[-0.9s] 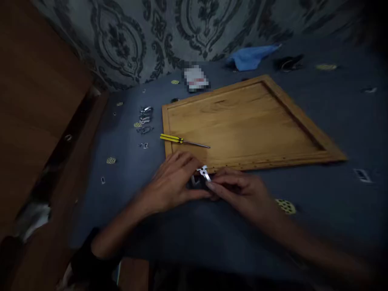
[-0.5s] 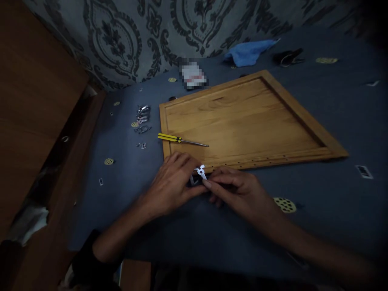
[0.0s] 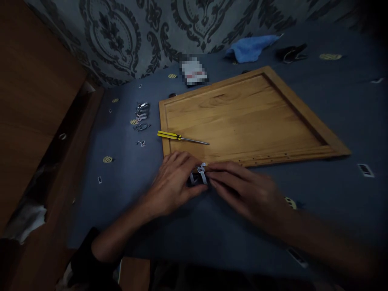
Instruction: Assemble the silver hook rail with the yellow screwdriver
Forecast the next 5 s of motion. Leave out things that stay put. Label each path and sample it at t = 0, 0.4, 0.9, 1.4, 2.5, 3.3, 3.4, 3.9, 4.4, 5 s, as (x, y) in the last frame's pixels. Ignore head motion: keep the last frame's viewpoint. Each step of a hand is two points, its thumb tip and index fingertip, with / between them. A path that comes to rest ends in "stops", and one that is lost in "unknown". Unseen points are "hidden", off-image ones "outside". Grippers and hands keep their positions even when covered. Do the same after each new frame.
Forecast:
right hand: (215, 179)/(205, 177) (217, 182)/(202, 177) (219, 183)/(202, 178) (220, 183)/(203, 178) (218, 183)/(201, 176) (219, 182)/(203, 177) (219, 182)/(203, 177) (223, 186)/(202, 176) stops

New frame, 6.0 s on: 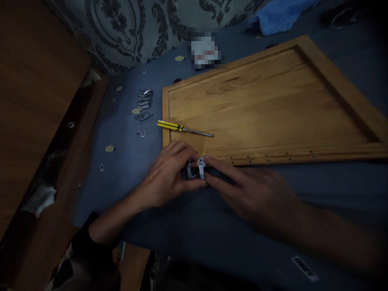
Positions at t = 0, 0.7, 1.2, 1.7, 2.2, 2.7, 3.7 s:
left hand: (209, 181)/(201, 164) (210, 190)/(201, 160) (206, 187)/(199, 160) (207, 183)/(201, 161) (206, 182)/(199, 162) (206, 182)/(200, 165) (207, 185)/(200, 164)
right hand: (222, 177)/(203, 175) (223, 178)/(204, 177) (222, 179)/(204, 176) (226, 178)/(202, 174) (229, 183)/(200, 174) (227, 185)/(200, 175) (232, 186)/(199, 177)

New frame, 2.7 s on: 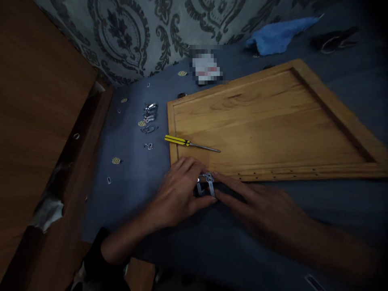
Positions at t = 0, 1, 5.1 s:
left hand: (215, 197)/(209, 181) (217, 200)/(209, 180) (143, 154)/(146, 155)
right hand: (236, 199)/(209, 189) (240, 201)/(208, 192) (243, 196)/(211, 192)

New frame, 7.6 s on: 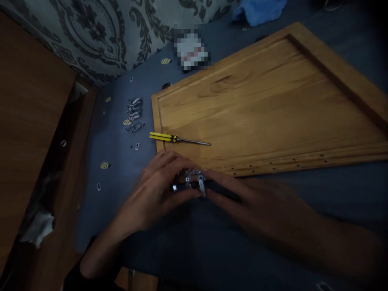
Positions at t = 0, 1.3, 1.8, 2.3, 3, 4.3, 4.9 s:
silver rail with two hooks: (187, 179) (188, 187) (188, 188) (186, 179) (187, 179) (187, 183) (186, 178)
left hand: (201, 191)/(199, 172) (176, 175)/(198, 178) (180, 175)/(203, 178) (175, 169)/(190, 173) (189, 180)/(193, 165) (206, 199)/(196, 157) (158, 159)/(154, 141)

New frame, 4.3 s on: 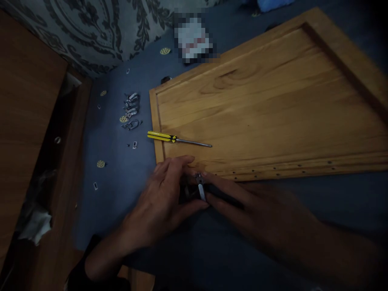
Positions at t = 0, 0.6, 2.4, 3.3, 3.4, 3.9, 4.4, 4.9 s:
small silver screw: hidden hidden hidden (135, 144) (135, 142) (147, 153) (180, 174) (198, 176)
left hand: (205, 202)/(197, 160) (157, 161)/(152, 142) (133, 148)/(140, 148) (129, 145)/(134, 145) (132, 146)/(134, 145) (146, 156)/(143, 155) (185, 179)/(181, 177) (197, 179)/(200, 183)
right hand: (227, 202)/(200, 193) (236, 198)/(202, 193) unknown

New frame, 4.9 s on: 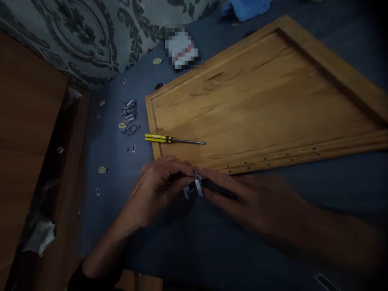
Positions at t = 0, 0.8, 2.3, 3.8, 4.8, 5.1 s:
silver rail with two hooks: (186, 190) (186, 190) (186, 190) (182, 179) stops
left hand: (193, 175)/(196, 179) (201, 177)/(195, 180) (203, 176)/(191, 181) (201, 216)/(200, 200) (217, 242)/(197, 210) (242, 247)/(205, 203)

